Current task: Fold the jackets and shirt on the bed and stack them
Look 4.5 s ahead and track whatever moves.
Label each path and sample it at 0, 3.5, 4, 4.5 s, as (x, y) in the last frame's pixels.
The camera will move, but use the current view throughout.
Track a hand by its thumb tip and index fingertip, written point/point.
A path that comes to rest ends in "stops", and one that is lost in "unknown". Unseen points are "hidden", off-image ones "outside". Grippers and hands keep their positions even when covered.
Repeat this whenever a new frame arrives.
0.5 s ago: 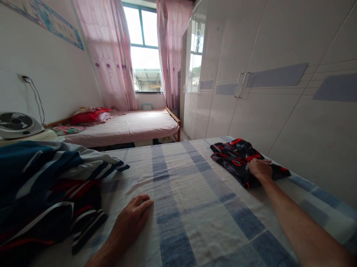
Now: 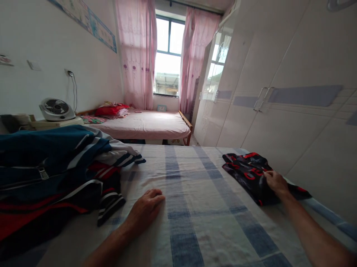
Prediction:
black and grey jacket with red lettering: (258, 177) hidden hidden (20, 169)
right hand: (263, 171)/(262, 174) (248, 185)/(246, 182) (247, 185)/(245, 184) (239, 182)/(237, 176)

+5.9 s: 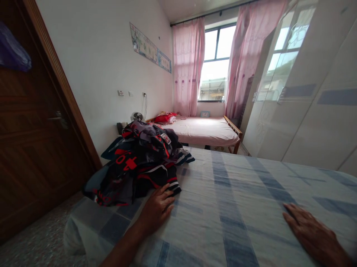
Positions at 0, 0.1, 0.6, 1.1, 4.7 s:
black and grey jacket with red lettering: (139, 154) (139, 154) (139, 154) (139, 154) (249, 237)
left hand: (171, 205)/(177, 200) (171, 205)/(177, 200) (170, 203)/(177, 200) (167, 201)/(176, 197) (154, 187)/(164, 186)
right hand: (292, 222)/(284, 209) (292, 223)/(282, 211) (288, 215)/(285, 206) (288, 214)/(285, 206) outside

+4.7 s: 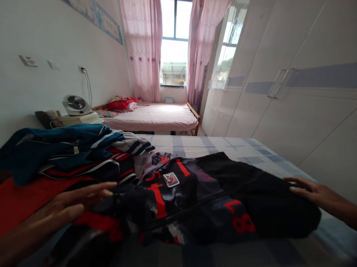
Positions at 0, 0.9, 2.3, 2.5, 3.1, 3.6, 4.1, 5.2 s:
black and grey jacket with red lettering: (198, 199) (197, 185) (197, 157) (197, 168) (205, 168) (209, 169) (203, 179) (196, 178)
left hand: (89, 190)/(110, 183) (153, 135)/(152, 135) (172, 137)/(171, 149) (173, 177)/(167, 190) (147, 122)/(149, 124) (181, 196)/(188, 180) (162, 194)/(161, 194) (120, 167)/(119, 162)
right hand: (287, 183)/(281, 178) (252, 149)/(250, 147) (276, 160)/(273, 163) (272, 171)/(270, 173) (270, 182)/(269, 183) (268, 183)/(267, 185) (278, 194)/(275, 196) (263, 186)/(264, 187)

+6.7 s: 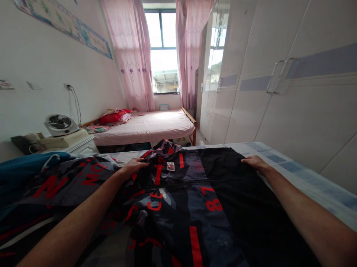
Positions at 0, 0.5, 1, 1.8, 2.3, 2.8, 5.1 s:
black and grey jacket with red lettering: (192, 200) (191, 198) (193, 198) (193, 214) (188, 180) (193, 148) (181, 209)
left hand: (151, 166)/(150, 167) (157, 173)/(154, 172) (156, 172)/(154, 172) (121, 156)/(125, 142) (138, 115)/(141, 112) (127, 113)/(132, 106) (104, 260)/(114, 230)
right hand: (240, 162)/(240, 164) (228, 165)/(224, 165) (232, 161)/(235, 164) (298, 157)/(284, 148) (276, 132)/(270, 125) unknown

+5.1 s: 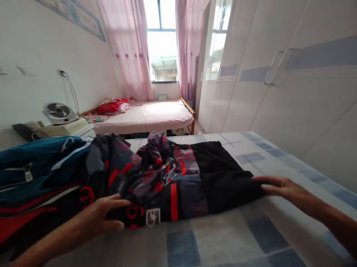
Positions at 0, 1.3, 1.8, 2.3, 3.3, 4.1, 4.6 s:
black and grey jacket with red lettering: (181, 182) (179, 187) (182, 180) (183, 184) (172, 182) (170, 186) (172, 186)
left hand: (124, 213)/(129, 196) (139, 203)/(145, 192) (170, 161)/(171, 155) (168, 163)/(168, 156) (174, 216)/(181, 205) (178, 237)/(183, 207) (139, 204)/(146, 190)
right hand: (263, 181)/(255, 175) (242, 160)/(239, 157) (214, 141)/(212, 142) (218, 139)/(220, 139) (160, 134)/(165, 134) (222, 139)/(217, 134) (230, 177)/(231, 173)

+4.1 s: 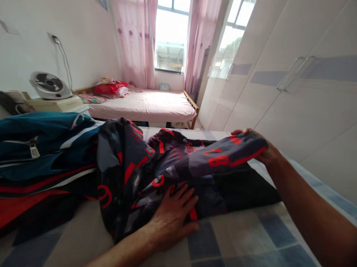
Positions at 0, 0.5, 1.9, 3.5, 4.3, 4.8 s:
black and grey jacket with red lettering: (187, 178) (187, 179) (192, 181) (194, 181) (181, 181) (182, 190)
left hand: (198, 229)/(200, 200) (156, 194)/(163, 180) (182, 174)/(183, 173) (157, 153)/(163, 151) (160, 172)/(164, 172) (160, 170)/(163, 170)
right hand: (244, 137)/(239, 131) (243, 175)/(242, 171) (225, 180)/(221, 167) (243, 157)/(238, 156) (156, 140)/(158, 139) (202, 131)/(202, 130)

